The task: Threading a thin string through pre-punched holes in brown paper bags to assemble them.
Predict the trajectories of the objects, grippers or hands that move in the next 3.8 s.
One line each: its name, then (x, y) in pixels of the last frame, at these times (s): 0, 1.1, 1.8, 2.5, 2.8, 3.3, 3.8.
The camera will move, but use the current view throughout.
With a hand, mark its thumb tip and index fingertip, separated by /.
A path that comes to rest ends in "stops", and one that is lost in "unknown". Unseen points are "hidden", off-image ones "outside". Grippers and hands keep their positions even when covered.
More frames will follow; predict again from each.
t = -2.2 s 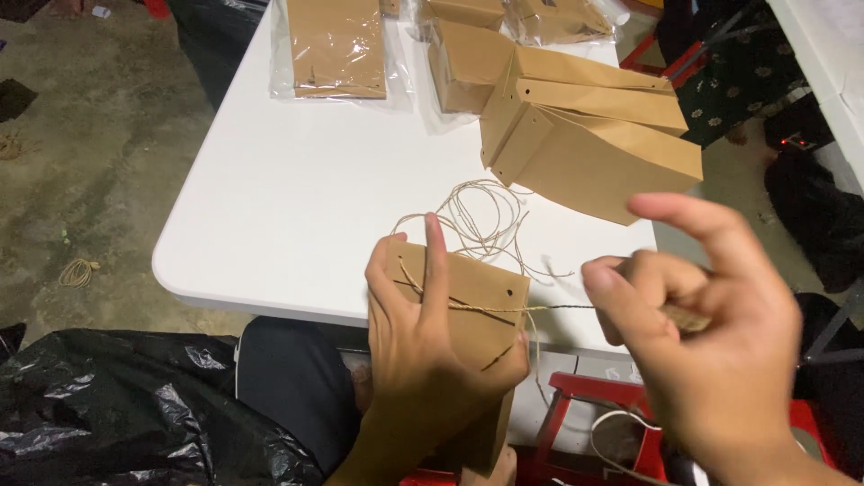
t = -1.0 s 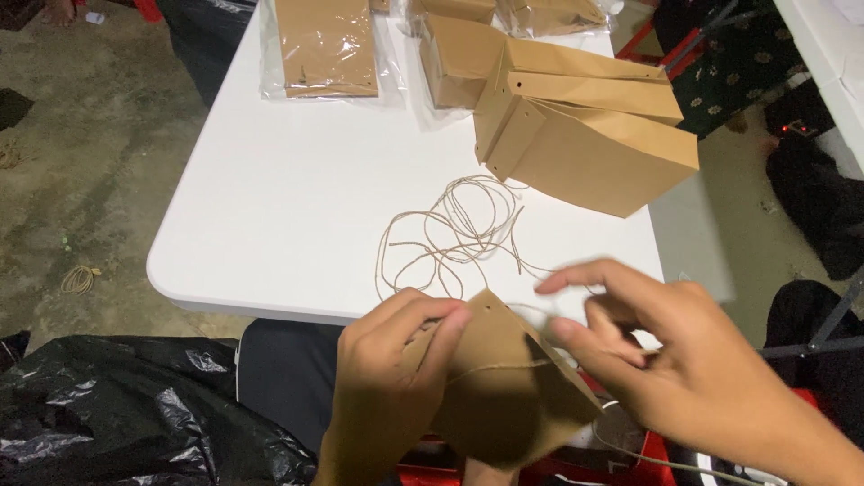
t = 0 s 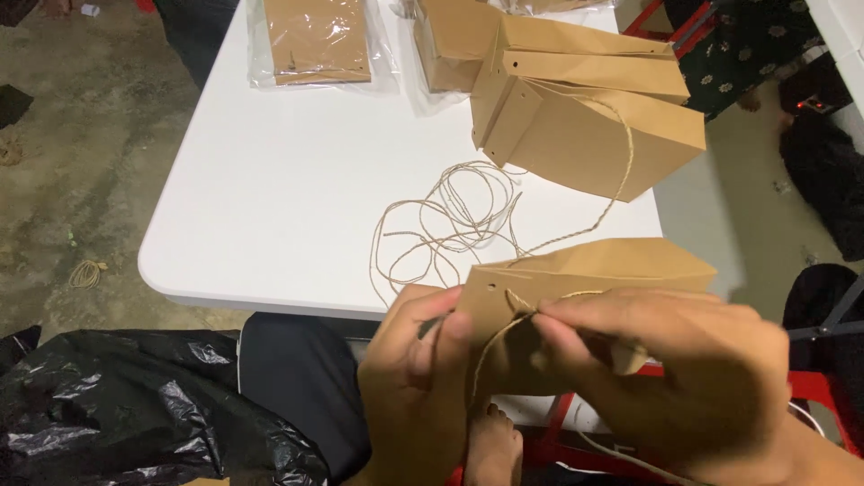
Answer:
brown paper bag: (567, 290) (540, 255) (537, 249) (524, 254) (522, 253) (519, 259) (523, 273)
thin twine string: (547, 304) (561, 275) (537, 269) (526, 278) (519, 283) (515, 283) (507, 294)
left hand: (466, 323)/(476, 302) (501, 329)/(493, 317) (526, 359)/(512, 278) (541, 366)/(485, 313) (542, 368)/(489, 325) (546, 387)/(498, 341) (523, 389)/(504, 360)
right hand: (544, 336)/(558, 322) (527, 359)/(551, 365) (525, 325)/(536, 327) (522, 344)/(543, 338) (522, 351)/(540, 344) (519, 364)/(534, 353) (567, 397)/(533, 354)

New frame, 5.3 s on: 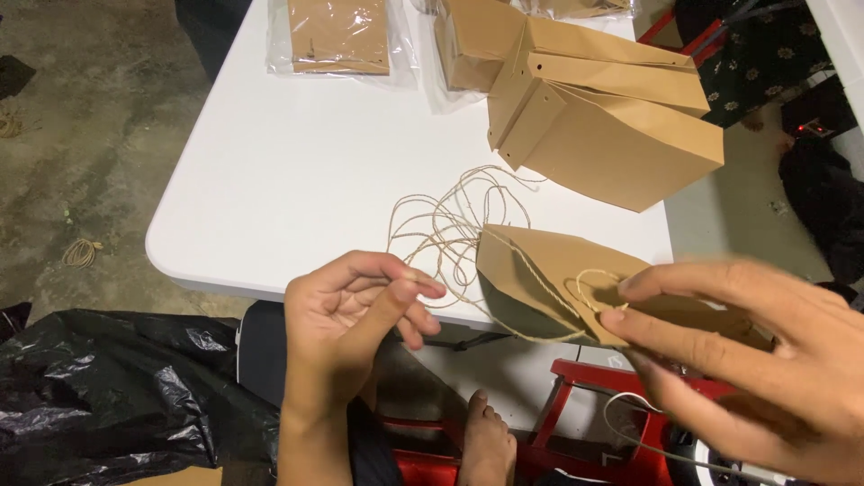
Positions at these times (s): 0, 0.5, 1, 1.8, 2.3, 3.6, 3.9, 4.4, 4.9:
brown paper bag: (574, 286) (554, 269) (549, 309) (543, 374) (521, 373) (522, 357) (512, 367) (498, 366) (509, 367)
thin twine string: (540, 283) (452, 320) (485, 327) (519, 311) (515, 330) (518, 358) (515, 349) (496, 322) (514, 334)
left hand: (412, 292)/(413, 279) (493, 382)/(495, 363) (506, 388)/(506, 361) (508, 351)/(495, 301) (511, 350)/(508, 343) (504, 363)/(502, 347) (492, 350)/(489, 342) (479, 326)/(483, 321) (518, 318)/(519, 309)
right hand: (652, 383)/(612, 328) (511, 411)/(500, 276) (524, 385)/(504, 361) (542, 351)/(524, 371) (525, 372)/(505, 356) (544, 393)/(518, 395) (541, 386)/(509, 388) (530, 379)/(511, 343) (521, 373)/(502, 349)

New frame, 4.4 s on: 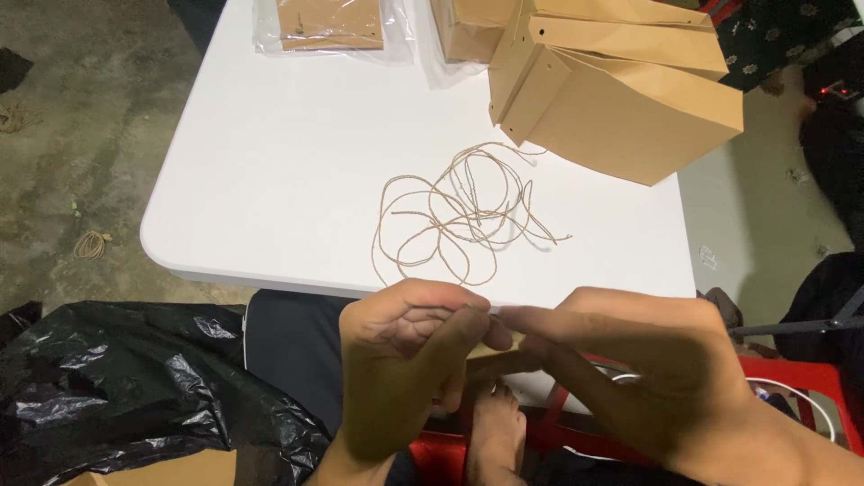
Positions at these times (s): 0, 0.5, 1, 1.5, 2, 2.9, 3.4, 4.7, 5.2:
brown paper bag: (497, 359) (509, 360) (531, 363) (543, 378) (521, 378) (532, 356) (528, 352) (513, 346) (512, 358)
thin twine string: (494, 312) (513, 325) (527, 321) (527, 331) (536, 347) (550, 337) (558, 323) (547, 340) (529, 345)
left hand: (476, 317)/(480, 311) (516, 308)/(518, 298) (517, 332)/(518, 324) (520, 334)/(523, 302) (530, 362)/(524, 260) (539, 361)/(471, 276) (540, 350)/(437, 228) (551, 362)/(522, 281) (530, 369)/(515, 330)
right hand: (531, 371)/(510, 335) (523, 364)/(501, 340) (541, 356)/(512, 307) (549, 370)/(526, 342) (575, 378)/(555, 336) (575, 375)/(567, 354) (565, 353)/(571, 334) (578, 362)/(556, 349) (568, 378)/(535, 363)

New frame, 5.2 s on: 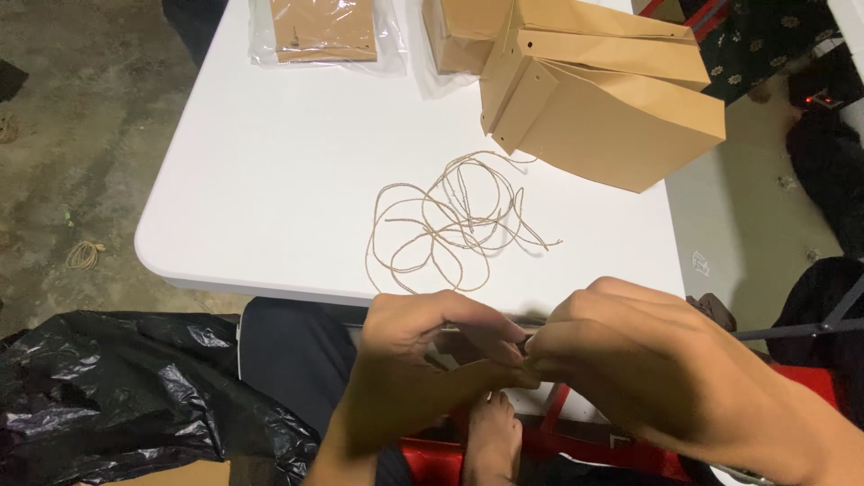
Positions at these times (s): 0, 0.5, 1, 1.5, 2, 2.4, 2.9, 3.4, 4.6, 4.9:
brown paper bag: (506, 364) (523, 351) (519, 360) (536, 381) (591, 348) (561, 424) (576, 450) (566, 440) (467, 421) (475, 395)
thin twine string: (522, 351) (530, 350) (564, 369) (612, 293) (619, 296) (633, 273) (660, 323) (667, 318) (629, 290) (582, 283)
left hand: (524, 376)/(508, 337) (505, 374)/(478, 352) (543, 405)/(533, 333) (507, 331)/(509, 324) (506, 342)/(506, 337) (560, 402)/(581, 385) (537, 361)/(591, 411) (544, 366)/(584, 387) (504, 304)/(546, 262) (474, 282)/(495, 257)
right hand: (561, 384)/(528, 369) (590, 378)/(568, 357) (590, 370)/(584, 367) (713, 254)/(694, 252) (754, 243)/(725, 232) (670, 269)/(638, 269) (788, 220)/(758, 211) (808, 221)/(781, 209) (796, 209)/(763, 199) (755, 272)/(715, 275)

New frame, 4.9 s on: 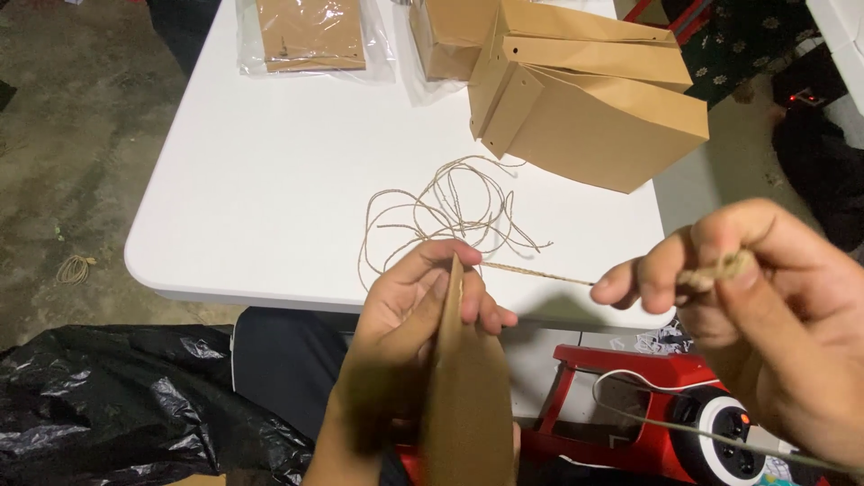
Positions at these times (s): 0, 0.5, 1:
brown paper bag: (466, 392) (510, 372) (510, 378)
thin twine string: (567, 279) (545, 303) (538, 287)
left hand: (463, 280)/(483, 256) (440, 266)/(445, 240) (422, 289)/(419, 264)
right hand: (731, 263)/(693, 268) (611, 338)/(616, 330) (594, 298)/(612, 276)

